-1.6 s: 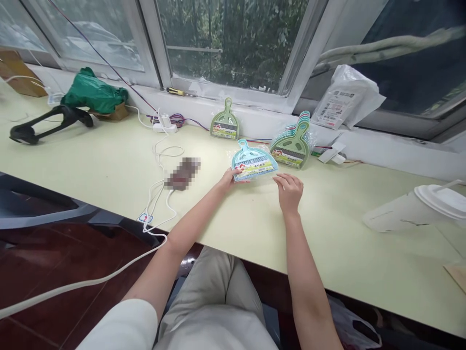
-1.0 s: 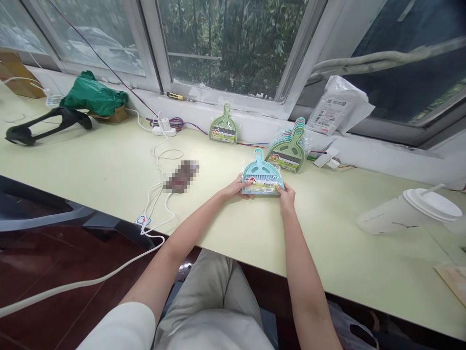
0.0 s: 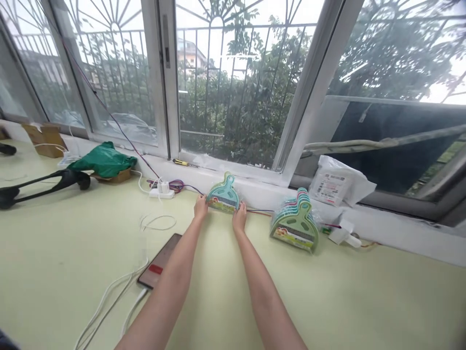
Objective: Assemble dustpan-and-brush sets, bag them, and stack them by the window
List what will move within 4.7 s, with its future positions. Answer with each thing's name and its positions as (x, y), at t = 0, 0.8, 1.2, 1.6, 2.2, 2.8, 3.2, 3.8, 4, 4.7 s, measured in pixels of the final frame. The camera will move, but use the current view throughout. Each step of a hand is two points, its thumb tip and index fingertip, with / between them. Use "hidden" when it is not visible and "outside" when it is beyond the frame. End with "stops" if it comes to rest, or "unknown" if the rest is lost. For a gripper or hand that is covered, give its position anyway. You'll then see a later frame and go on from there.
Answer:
green dustpan: (296, 228) (296, 228) (296, 228) (295, 238) (253, 259) (277, 268) (274, 272) (270, 278) (284, 269) (267, 263)
green hand brush: (296, 230) (296, 230) (296, 230) (295, 239) (253, 259) (277, 270) (274, 272) (271, 278) (285, 269) (268, 266)
printed paper label: (294, 240) (294, 240) (294, 240) (294, 252) (258, 280) (285, 292) (285, 293) (286, 301) (296, 293) (334, 292)
clear plastic bag: (296, 229) (296, 229) (296, 229) (294, 239) (254, 265) (274, 268) (248, 254) (237, 246) (204, 217) (180, 223)
left hand: (210, 202)/(210, 198) (217, 206)/(212, 197) (240, 249)/(246, 243) (239, 250)/(241, 242) (242, 254)/(243, 239) (251, 260)/(257, 259) (235, 233)/(236, 232) (238, 229)/(237, 226) (193, 211)/(191, 207) (252, 253)/(252, 249)
right hand: (237, 211)/(239, 202) (258, 227)/(259, 214) (316, 245)/(325, 244) (317, 252)/(318, 255) (281, 283)/(277, 287) (283, 288)/(292, 278) (286, 288)/(290, 282) (286, 293)/(288, 284) (295, 284)/(300, 281) (336, 284)/(316, 288)

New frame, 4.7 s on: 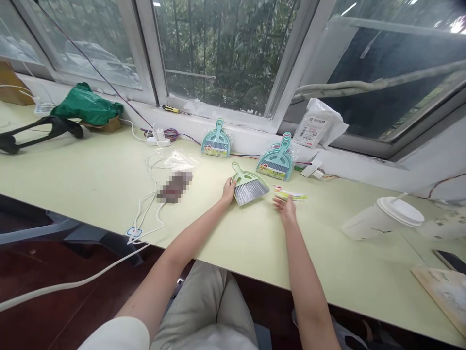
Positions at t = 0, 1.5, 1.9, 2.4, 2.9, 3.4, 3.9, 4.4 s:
green dustpan: (248, 186) (260, 191) (235, 185) (233, 189) (237, 193) (269, 204) (264, 204) (261, 204)
green hand brush: (249, 188) (259, 196) (270, 208) (275, 211) (277, 215) (268, 203) (263, 203) (260, 207)
printed paper label: (289, 195) (337, 216) stops
left hand: (238, 179)/(238, 178) (254, 193)/(259, 180) (223, 180)/(223, 174) (217, 175)/(217, 173) (223, 184)/(223, 184) (254, 203)/(255, 202) (246, 198)/(248, 200) (252, 194)/(247, 192)
right hand: (292, 192)/(279, 197) (265, 189)/(267, 192) (277, 198)/(277, 201) (283, 196)/(287, 199) (274, 204)/(277, 204) (261, 199)/(260, 197) (255, 199)/(255, 199) (258, 194)/(266, 190)

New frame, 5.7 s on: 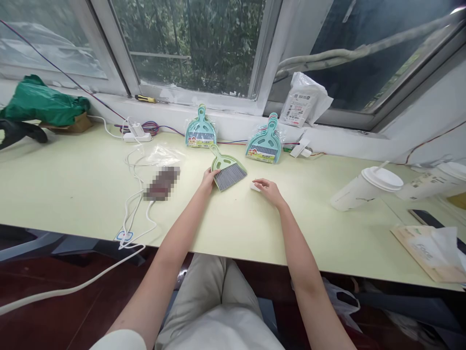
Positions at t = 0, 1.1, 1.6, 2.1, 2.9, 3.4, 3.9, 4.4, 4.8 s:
green dustpan: (226, 170) (225, 169) (228, 170) (238, 171) (249, 168) (253, 169) (243, 178) (243, 181) (233, 179)
green hand brush: (228, 172) (225, 171) (230, 172) (237, 169) (249, 168) (253, 168) (242, 177) (243, 180) (233, 178)
printed paper label: (256, 187) (244, 185) (257, 172) (242, 178) (255, 176) (259, 176) (251, 183) (253, 184) (241, 185)
clear plastic bag: (163, 155) (163, 155) (163, 155) (163, 155) (163, 155) (196, 158) (208, 168) (208, 160) (216, 158)
left hand: (221, 170)/(219, 167) (218, 169)/(215, 166) (225, 171)/(219, 169) (234, 178)/(228, 171) (235, 169)/(229, 160) (211, 170)/(211, 168) (220, 178)/(217, 178) (209, 169)/(209, 169) (216, 170)/(217, 169)
right hand: (257, 182)/(253, 183) (245, 190)/(238, 188) (257, 176)/(257, 170) (241, 183)/(242, 174) (256, 177)/(258, 174) (259, 177)/(262, 173) (253, 180)/(254, 177) (256, 182)/(256, 177) (244, 183)/(245, 181)

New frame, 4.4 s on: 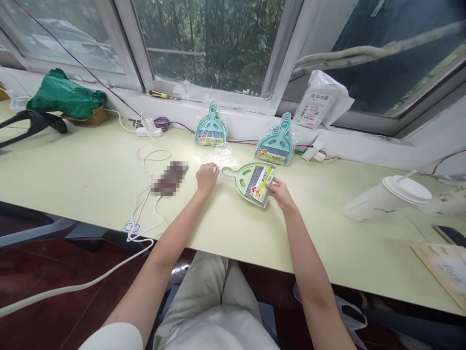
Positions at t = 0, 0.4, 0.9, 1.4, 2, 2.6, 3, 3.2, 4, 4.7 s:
green dustpan: (252, 182) (242, 179) (253, 168) (253, 168) (256, 167) (254, 168) (255, 167) (254, 166) (259, 163) (246, 164)
green hand brush: (252, 181) (242, 178) (253, 168) (253, 168) (256, 167) (254, 168) (255, 168) (254, 167) (259, 164) (246, 164)
printed paper label: (262, 186) (249, 186) (257, 178) (258, 178) (259, 178) (257, 181) (258, 178) (256, 179) (260, 174) (248, 172)
clear plastic bag: (217, 158) (226, 157) (246, 156) (250, 162) (255, 165) (254, 169) (256, 169) (255, 169) (259, 166) (246, 165)
left hand: (217, 168)/(217, 167) (225, 169)/(225, 168) (228, 164)/(213, 151) (245, 175)/(244, 168) (251, 179)/(244, 170) (248, 177)/(246, 171) (251, 182)/(247, 171) (248, 180)/(244, 170) (252, 182)/(252, 176) (239, 176)/(237, 170)
right hand: (265, 184)/(265, 178) (252, 184)/(253, 182) (259, 180)/(259, 177) (260, 179)/(263, 174) (261, 179)/(264, 176) (259, 180)/(262, 177) (260, 181)/(263, 178) (257, 181)/(261, 177) (262, 177)/(265, 173) (262, 181)/(263, 180)

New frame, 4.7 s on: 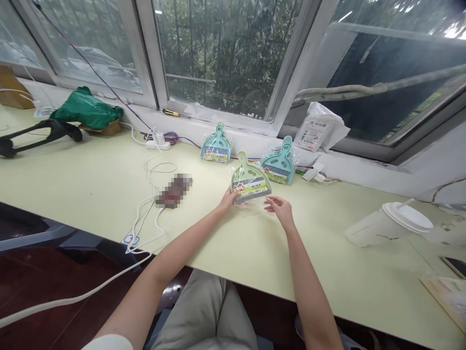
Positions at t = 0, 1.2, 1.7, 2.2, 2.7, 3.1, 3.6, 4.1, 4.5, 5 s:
green dustpan: (250, 181) (267, 185) (230, 166) (216, 148) (215, 145) (214, 146) (218, 146) stops
green hand brush: (250, 181) (266, 186) (230, 167) (216, 149) stops
printed paper label: (251, 190) (263, 195) (228, 174) (216, 157) stops
clear plastic bag: (250, 183) (267, 186) (230, 167) (216, 149) (215, 145) (214, 146) (218, 147) stops
left hand: (242, 193)/(240, 186) (251, 207)/(240, 176) (213, 167)/(213, 165) (205, 154)/(202, 148) (206, 150)/(201, 148) (203, 146)/(193, 138) (210, 141)/(201, 132) (212, 151)/(209, 144) (229, 176)/(231, 172) (230, 186)/(232, 183)
right hand: (265, 199)/(266, 197) (272, 200)/(277, 195) (238, 177)/(242, 174) (225, 156)/(230, 150) (225, 154)/(228, 153) (229, 152)/(237, 149) (230, 159)/(237, 151) (238, 165)/(237, 158) (286, 174)/(292, 174) (290, 180)/(290, 179)

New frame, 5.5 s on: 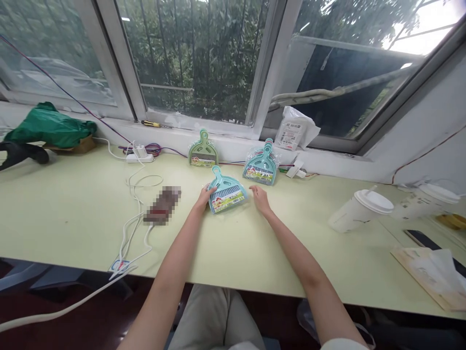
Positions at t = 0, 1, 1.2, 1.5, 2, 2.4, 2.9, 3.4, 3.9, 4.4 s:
blue dustpan: (226, 193) (225, 187) (225, 186) (229, 185) (243, 189) (250, 194) (254, 195) (252, 197) (227, 191) (255, 203)
blue hand brush: (226, 193) (226, 188) (226, 187) (230, 186) (244, 191) (250, 195) (255, 195) (251, 197) (228, 192) (253, 209)
printed paper label: (229, 202) (229, 195) (230, 194) (234, 194) (249, 202) (257, 204) (264, 203) (260, 204) (303, 210) (303, 210)
clear plastic bag: (229, 195) (225, 188) (226, 187) (230, 186) (243, 190) (247, 194) (167, 165) (162, 179) stops
left hand: (219, 187)/(216, 184) (217, 186)/(213, 184) (218, 187)/(217, 185) (219, 187)/(220, 184) (232, 195)/(233, 186) (235, 194)/(239, 197) (164, 172)/(162, 168) (237, 192)/(233, 187) (219, 189)/(214, 185) (251, 204)/(253, 194)
right hand: (253, 188)/(249, 189) (264, 173)/(267, 163) (262, 174)/(264, 166) (236, 203)/(235, 205) (252, 202)/(251, 200) (258, 202)/(264, 199) (264, 201)/(268, 198) (261, 200)/(264, 198) (290, 196)/(278, 199) (257, 201)/(258, 201)

